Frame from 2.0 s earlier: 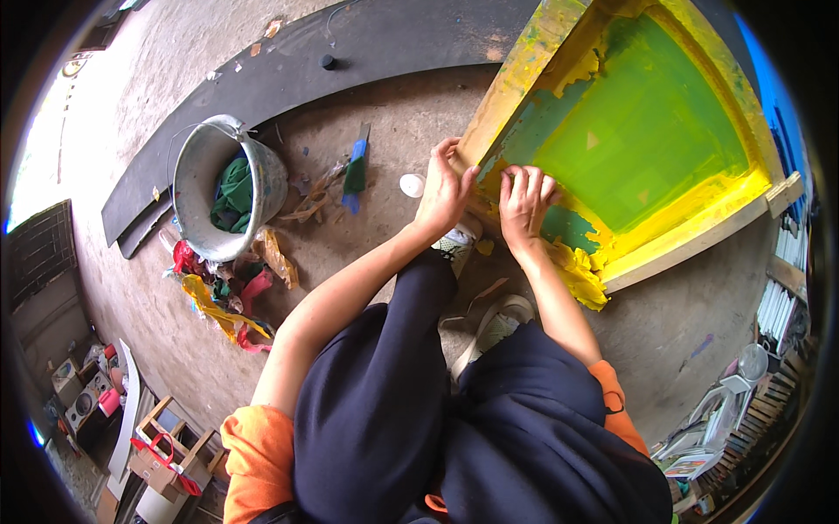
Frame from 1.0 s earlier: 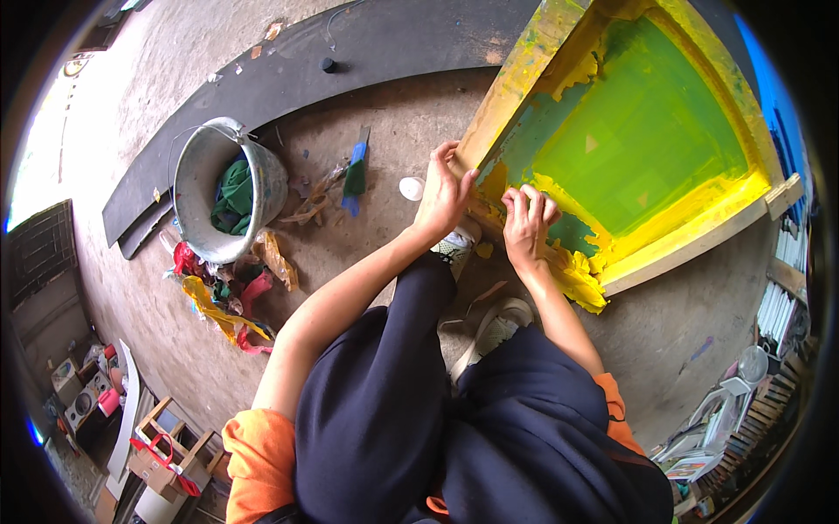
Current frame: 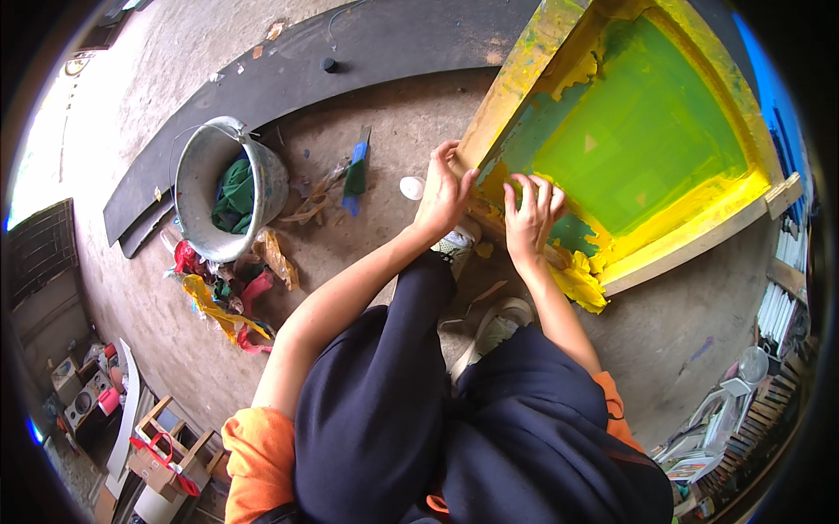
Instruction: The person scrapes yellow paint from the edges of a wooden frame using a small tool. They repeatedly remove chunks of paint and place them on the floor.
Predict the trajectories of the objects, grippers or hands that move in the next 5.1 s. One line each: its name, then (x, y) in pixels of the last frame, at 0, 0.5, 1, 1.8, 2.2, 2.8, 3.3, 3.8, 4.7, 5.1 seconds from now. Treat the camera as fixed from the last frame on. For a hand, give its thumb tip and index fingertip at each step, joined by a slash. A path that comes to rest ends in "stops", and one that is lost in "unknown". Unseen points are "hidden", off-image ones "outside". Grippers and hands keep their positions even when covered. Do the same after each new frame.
right hand: (511, 187)/(518, 179) (507, 175)/(513, 174) (498, 193)/(502, 190) (505, 194)/(502, 177) (502, 203)/(500, 189) (522, 200)/(528, 203) (518, 217)/(513, 216) (525, 218)/(513, 210) (511, 236)/(504, 215) (530, 208)/(525, 197)

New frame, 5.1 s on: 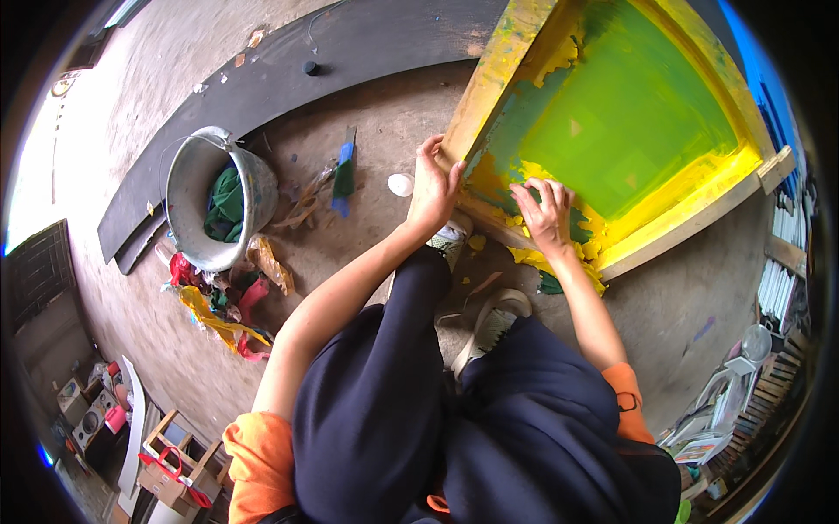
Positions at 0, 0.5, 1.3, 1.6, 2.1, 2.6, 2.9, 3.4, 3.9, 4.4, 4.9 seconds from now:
right hand: (520, 198)/(515, 186) (518, 183)/(515, 178) (515, 186)/(516, 182) (530, 162)/(532, 157) (537, 183)/(529, 175) (540, 178)/(542, 170) (537, 179)/(538, 172) (552, 156)/(556, 150) (541, 186)/(527, 178) (533, 181)/(524, 170) (542, 176)/(533, 170)

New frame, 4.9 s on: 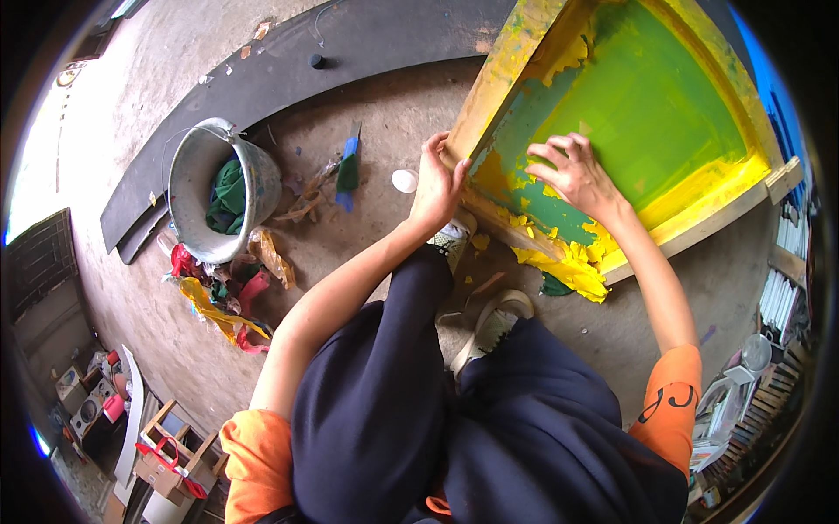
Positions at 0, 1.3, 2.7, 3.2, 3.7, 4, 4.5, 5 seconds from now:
right hand: (548, 177)/(540, 171) (537, 187)/(532, 182) (537, 184)/(529, 174) (526, 134)/(527, 128) (546, 181)/(541, 174) (543, 181)/(540, 172) (572, 141)/(573, 139) (569, 235)/(569, 206)

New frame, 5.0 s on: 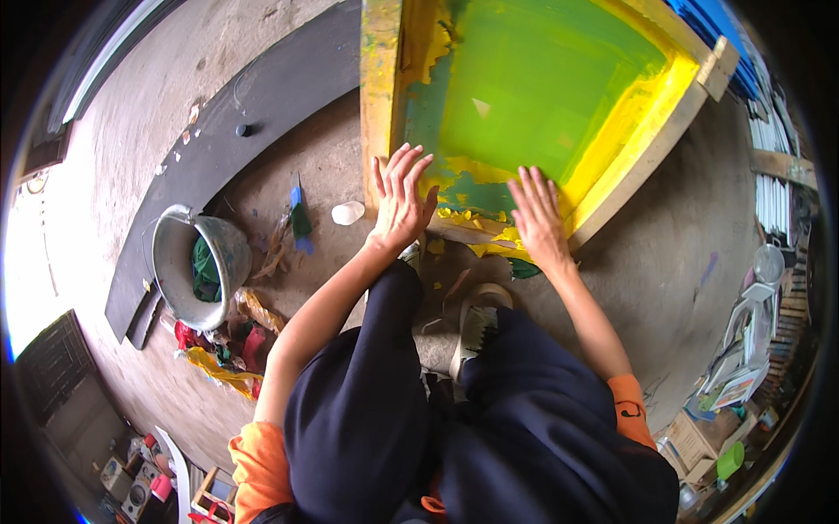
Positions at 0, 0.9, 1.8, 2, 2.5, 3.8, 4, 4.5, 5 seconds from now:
large strip of dried yellow paint: (511, 249) (511, 249) (510, 248) (535, 235) (596, 259) (503, 271) stops
left hand: (433, 190)/(426, 158) (456, 178)/(457, 161) (473, 162)/(466, 155) (462, 188)/(459, 183) (471, 232)/(478, 208) (464, 194)/(465, 193) (470, 197)/(471, 192) (465, 196)/(478, 191) (538, 220)/(529, 215)
right hand: (520, 214)/(507, 187) (526, 169)/(530, 164) (529, 247)/(529, 233) (556, 222)/(554, 213) (620, 250)/(621, 239) (535, 209)/(553, 213) (533, 201)/(546, 219) (544, 222)/(549, 224) (553, 240)/(556, 239)

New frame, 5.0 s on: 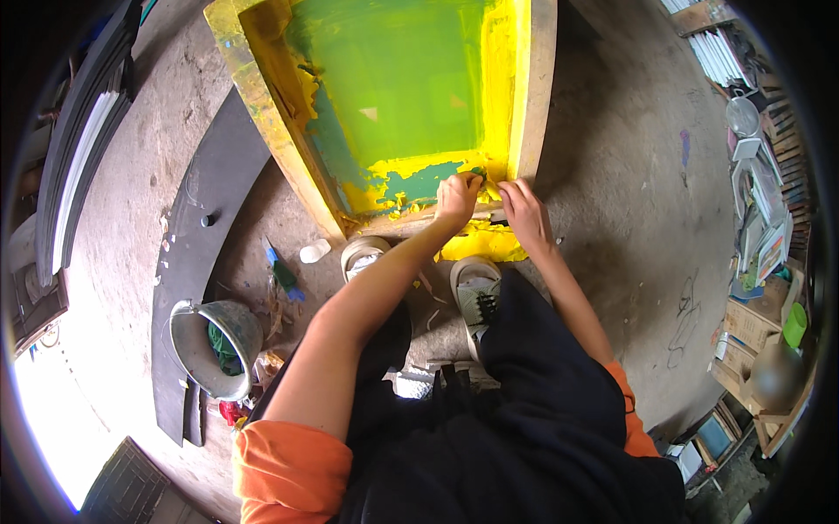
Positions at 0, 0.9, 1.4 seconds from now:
right hand: (505, 192)/(508, 190) (516, 176)/(534, 167) (506, 180)/(543, 157)

